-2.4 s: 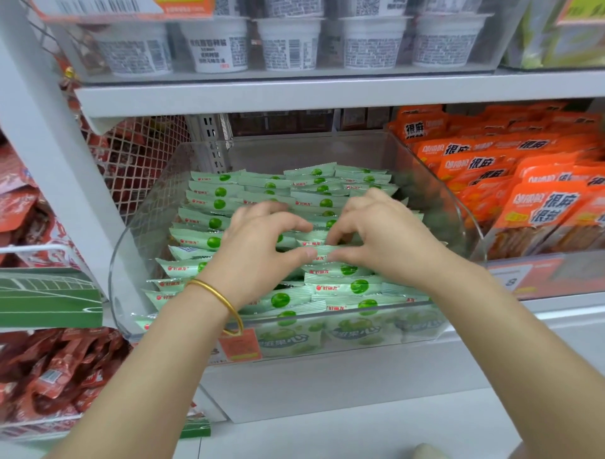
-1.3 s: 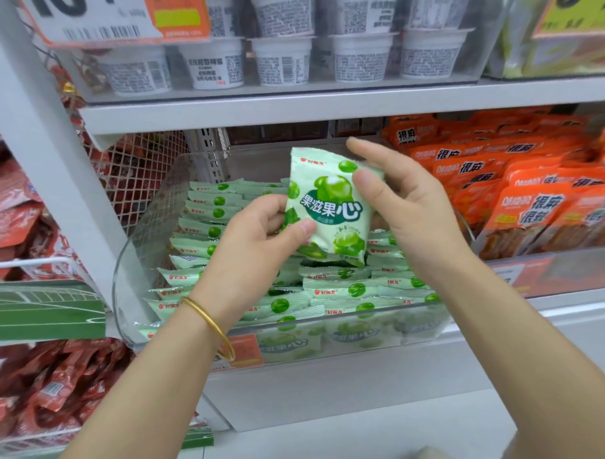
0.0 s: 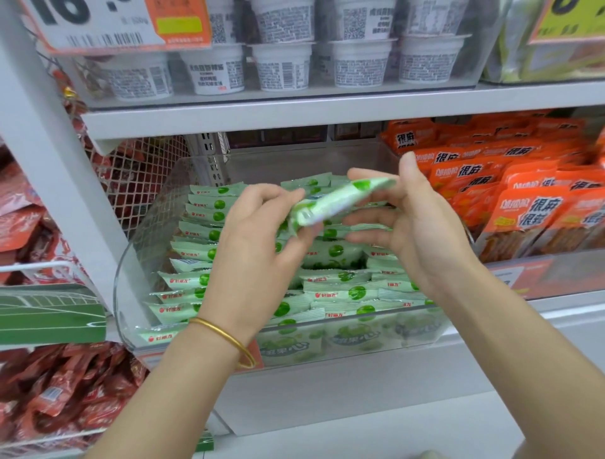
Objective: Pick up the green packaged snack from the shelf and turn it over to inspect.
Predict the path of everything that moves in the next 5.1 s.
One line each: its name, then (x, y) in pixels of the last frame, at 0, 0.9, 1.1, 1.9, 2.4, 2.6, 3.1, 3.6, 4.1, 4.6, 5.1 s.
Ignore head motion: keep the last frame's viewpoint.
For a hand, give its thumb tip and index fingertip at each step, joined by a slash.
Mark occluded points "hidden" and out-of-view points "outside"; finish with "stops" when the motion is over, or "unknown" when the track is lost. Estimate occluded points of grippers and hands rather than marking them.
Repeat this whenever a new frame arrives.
green snack packet: (338, 201) (323, 204) (320, 208) (345, 222) (339, 237) (335, 238) (327, 253) (330, 260) stops
green snack packet: hidden hidden hidden hidden hidden hidden hidden (324, 249) (318, 249) (324, 234) (328, 219)
left hand: (320, 223)/(308, 195) (330, 230)/(293, 139) (292, 203)/(263, 156) (291, 244)/(298, 226) (288, 247)/(290, 251) (281, 242)/(284, 249) (308, 227)/(305, 236) (308, 244)/(304, 251) (304, 242)/(301, 223) (304, 243)/(295, 221) (309, 230)/(302, 204)
right hand: (394, 158)/(349, 179) (344, 208)/(349, 152) (372, 198)/(343, 178) (350, 216)/(348, 205) (340, 227)/(336, 212) (335, 229)/(331, 210) (327, 249)/(332, 234) (331, 260)/(336, 258) (316, 244)/(318, 238) (322, 220)/(324, 219) (331, 199)/(330, 198)

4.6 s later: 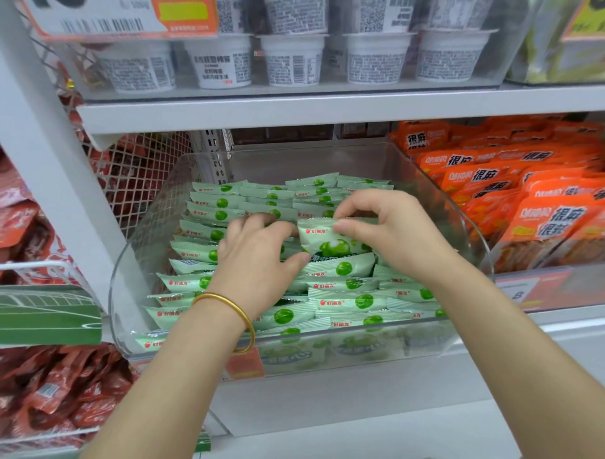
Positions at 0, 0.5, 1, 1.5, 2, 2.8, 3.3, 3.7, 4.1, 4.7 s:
green snack packet: (331, 238) (336, 223) (319, 206) (334, 212) (344, 207) (327, 211) (327, 208) (319, 206) (322, 201) (346, 230)
left hand: (309, 246)/(300, 223) (315, 234)/(308, 206) (300, 211)/(302, 195) (336, 249)/(318, 185) (325, 228)/(317, 200) (306, 199)/(298, 156) (330, 235)/(308, 148) (286, 198)/(264, 169) (271, 187)/(292, 199) (282, 232)/(292, 222)
right hand: (329, 223)/(332, 223) (340, 202)/(339, 201) (345, 188)/(339, 148) (349, 194)/(344, 163) (355, 199)/(366, 177) (353, 205)/(346, 168) (346, 209)/(349, 172) (373, 198)/(337, 180) (341, 212)/(342, 196) (344, 220)/(355, 214)

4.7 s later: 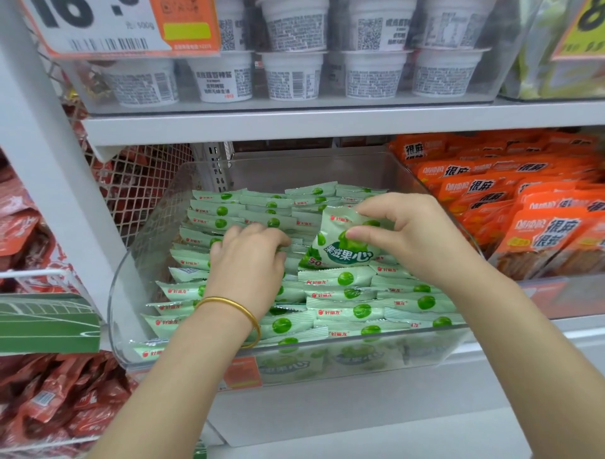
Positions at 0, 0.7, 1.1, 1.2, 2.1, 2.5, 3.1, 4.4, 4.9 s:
green snack packet: (344, 240) (323, 261) (333, 261) stops
green snack packet: hidden hidden (325, 245) (325, 245) (323, 237) (336, 208) (359, 222) (352, 221) (352, 221)
left hand: (281, 241)/(291, 230) (311, 240)/(307, 245) (309, 242)/(304, 247) (299, 237)/(298, 239) (312, 244)/(301, 207) (325, 223)/(327, 200) (350, 264)/(342, 198) (346, 249)/(316, 161) (340, 263)/(317, 158)
right hand: (343, 229)/(354, 224) (324, 261)/(328, 252) (333, 249)/(338, 249) (337, 233)/(341, 234) (324, 225)/(322, 229) (356, 178)/(352, 170) (386, 177)/(377, 191) (368, 202)/(359, 175) (370, 201)/(363, 175)

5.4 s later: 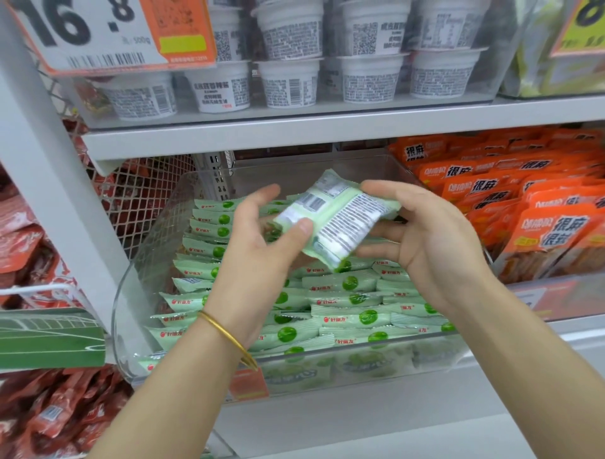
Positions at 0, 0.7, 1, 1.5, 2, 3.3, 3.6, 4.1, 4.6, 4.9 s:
green snack packet: (335, 218) (343, 217) (341, 228) (326, 245) (324, 250) hidden hidden hidden hidden hidden
green snack packet: hidden hidden hidden hidden hidden (324, 210) (335, 234) (328, 227) (324, 224) (319, 223)
left hand: (312, 220)/(288, 180) (285, 242)/(290, 245) (292, 252)/(295, 239) (294, 238)/(299, 209) (302, 241)/(311, 242) (306, 221)/(308, 209) (322, 253)/(320, 218) (322, 256)/(299, 207) (321, 258)/(307, 210) (299, 237)/(311, 226)
right hand: (384, 198)/(361, 191) (352, 215)/(354, 197) (349, 219)/(346, 202) (326, 233)/(329, 222) (330, 239)/(334, 241) (346, 198)/(343, 148) (347, 215)/(329, 197) (341, 208)/(333, 191) (364, 171)/(327, 185) (350, 200)/(336, 176)

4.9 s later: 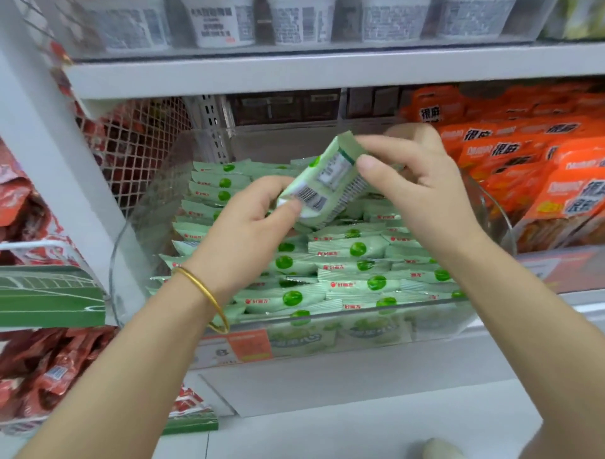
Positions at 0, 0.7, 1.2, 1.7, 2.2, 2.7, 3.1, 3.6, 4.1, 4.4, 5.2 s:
green snack packet: (329, 184) (340, 182) (346, 185) (331, 185) (330, 183) (348, 186) (341, 197) (327, 212) hidden hidden hidden
left hand: (307, 198)/(320, 188) (331, 239)/(331, 181) (335, 242)/(345, 160) (290, 184)/(291, 154) (278, 148)/(306, 166) (305, 208)/(302, 203) (306, 212)/(300, 197) (302, 203)/(306, 171) (306, 205)/(315, 192) (304, 207)/(320, 198) (286, 207)/(312, 194)
right hand: (364, 159)/(349, 131) (350, 169)/(354, 154) (363, 163)/(365, 151) (368, 156)/(354, 162) (344, 178)/(347, 160) (352, 179)/(355, 167) (340, 180)/(336, 170) (337, 210)/(336, 200) (324, 214)/(335, 209) (326, 212)/(330, 210) (344, 184)/(342, 187)

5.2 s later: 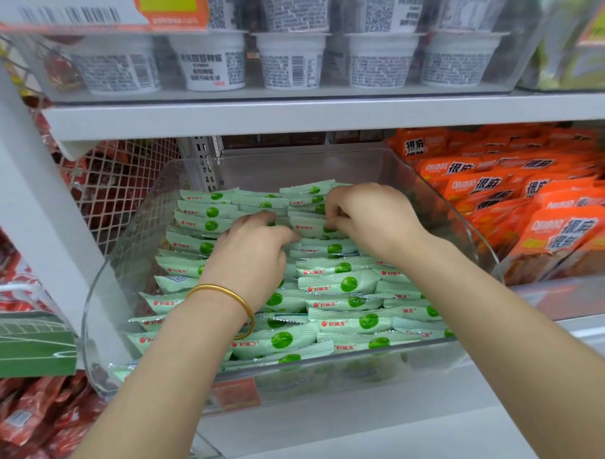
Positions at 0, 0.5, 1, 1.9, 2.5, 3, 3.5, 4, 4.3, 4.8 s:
green snack packet: (317, 226) (319, 226) (312, 228) (337, 224) (353, 220) (336, 201) (361, 225) (334, 222) (327, 215) (331, 197)
left hand: (275, 238)/(301, 224) (272, 239)/(300, 224) (268, 242)/(299, 226) (341, 247)/(330, 213) (337, 254)/(319, 187) (325, 234)/(332, 181) (352, 275)/(343, 158) (291, 214)/(281, 198) (287, 202)/(301, 206) (270, 234)/(280, 218)
right hand: (333, 214)/(331, 217) (333, 227)/(334, 217) (324, 213)/(323, 207) (362, 200)/(351, 167) (376, 197)/(377, 179) (371, 195)/(368, 166) (376, 205)/(364, 179) (385, 225)/(352, 188) (339, 223)/(340, 198) (334, 194)/(353, 192)

